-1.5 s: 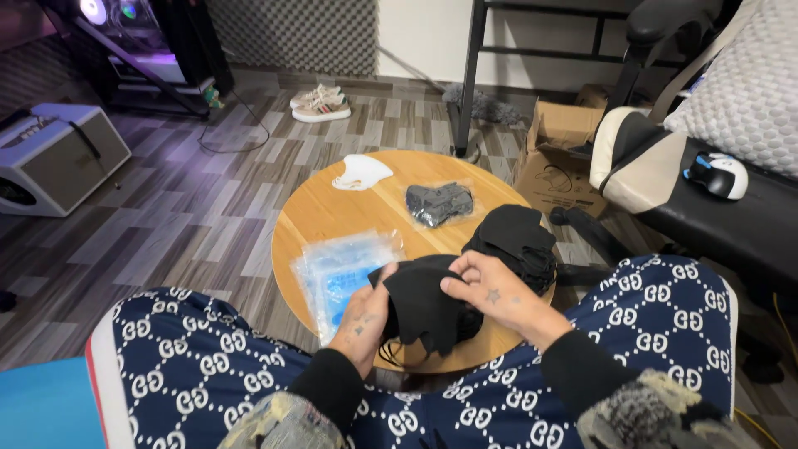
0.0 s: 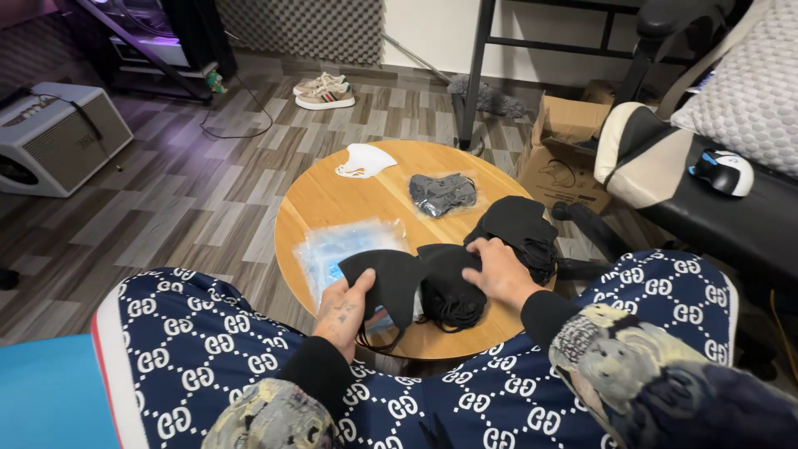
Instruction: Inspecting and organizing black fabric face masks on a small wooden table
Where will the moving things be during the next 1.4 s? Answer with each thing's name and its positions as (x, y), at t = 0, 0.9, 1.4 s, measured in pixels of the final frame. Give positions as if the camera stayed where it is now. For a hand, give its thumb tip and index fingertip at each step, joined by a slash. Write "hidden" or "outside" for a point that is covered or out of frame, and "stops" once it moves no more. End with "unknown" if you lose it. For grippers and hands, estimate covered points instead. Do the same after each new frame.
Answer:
single black fabric mask: (515, 226) (512, 225) (488, 265)
right hand: (464, 271)/(470, 248) (472, 260)/(477, 250) (499, 248)/(493, 238)

